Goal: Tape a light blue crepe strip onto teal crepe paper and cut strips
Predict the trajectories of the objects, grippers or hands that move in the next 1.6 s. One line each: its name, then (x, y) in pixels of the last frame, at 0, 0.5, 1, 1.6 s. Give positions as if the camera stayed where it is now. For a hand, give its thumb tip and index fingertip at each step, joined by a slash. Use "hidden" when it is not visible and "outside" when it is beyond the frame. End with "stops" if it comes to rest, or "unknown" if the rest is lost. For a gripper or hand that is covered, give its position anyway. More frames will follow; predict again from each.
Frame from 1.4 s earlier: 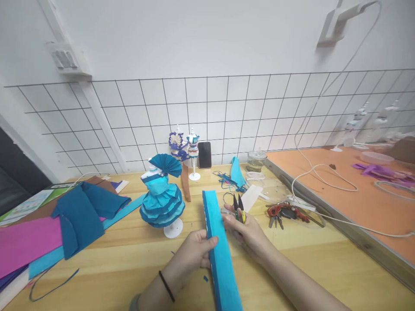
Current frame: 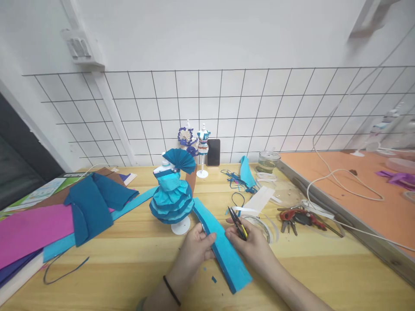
folded light blue crepe paper strip: (220, 241) (220, 243) (222, 251) (224, 252)
left hand: (222, 232)/(217, 228) (220, 232)/(221, 231) (231, 252)/(229, 233) (231, 254)/(227, 227)

